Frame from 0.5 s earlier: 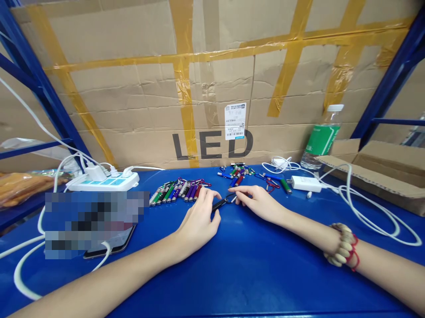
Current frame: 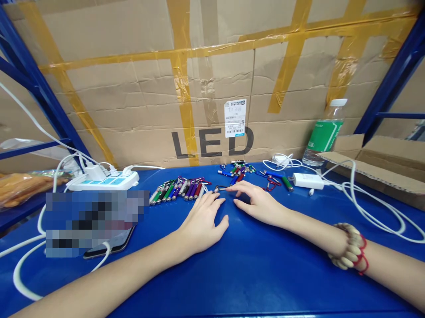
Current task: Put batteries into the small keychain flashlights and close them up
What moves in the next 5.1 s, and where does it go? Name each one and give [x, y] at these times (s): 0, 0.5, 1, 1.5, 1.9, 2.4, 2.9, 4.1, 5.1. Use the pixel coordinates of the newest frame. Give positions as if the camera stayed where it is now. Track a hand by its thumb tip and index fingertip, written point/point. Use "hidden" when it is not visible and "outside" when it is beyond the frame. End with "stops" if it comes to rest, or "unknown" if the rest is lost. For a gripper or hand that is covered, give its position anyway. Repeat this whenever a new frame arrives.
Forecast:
blue keychain flashlight: hidden [233, 185] [235, 187] [233, 189] [229, 209] [232, 214] [230, 213] [229, 211] [227, 207]
red keychain flashlight: [240, 178] [240, 178] [240, 178] [240, 178] [240, 178] [242, 182] [244, 182] [250, 183] [251, 182]
left hand: [227, 216]/[227, 200] [229, 216]/[228, 195] [233, 224]/[242, 229] [229, 217]/[229, 199] [227, 211]/[229, 211] [229, 214]/[237, 215] [226, 214]/[233, 214] [228, 214]/[234, 214] [231, 211]/[224, 215]
right hand: [236, 200]/[224, 191] [234, 201]/[230, 182] [237, 194]/[231, 185] [242, 192]/[236, 191] [231, 212]/[225, 213] [242, 186]/[241, 175] [251, 181]/[240, 176] [248, 184]/[245, 176] [258, 181]/[250, 174]

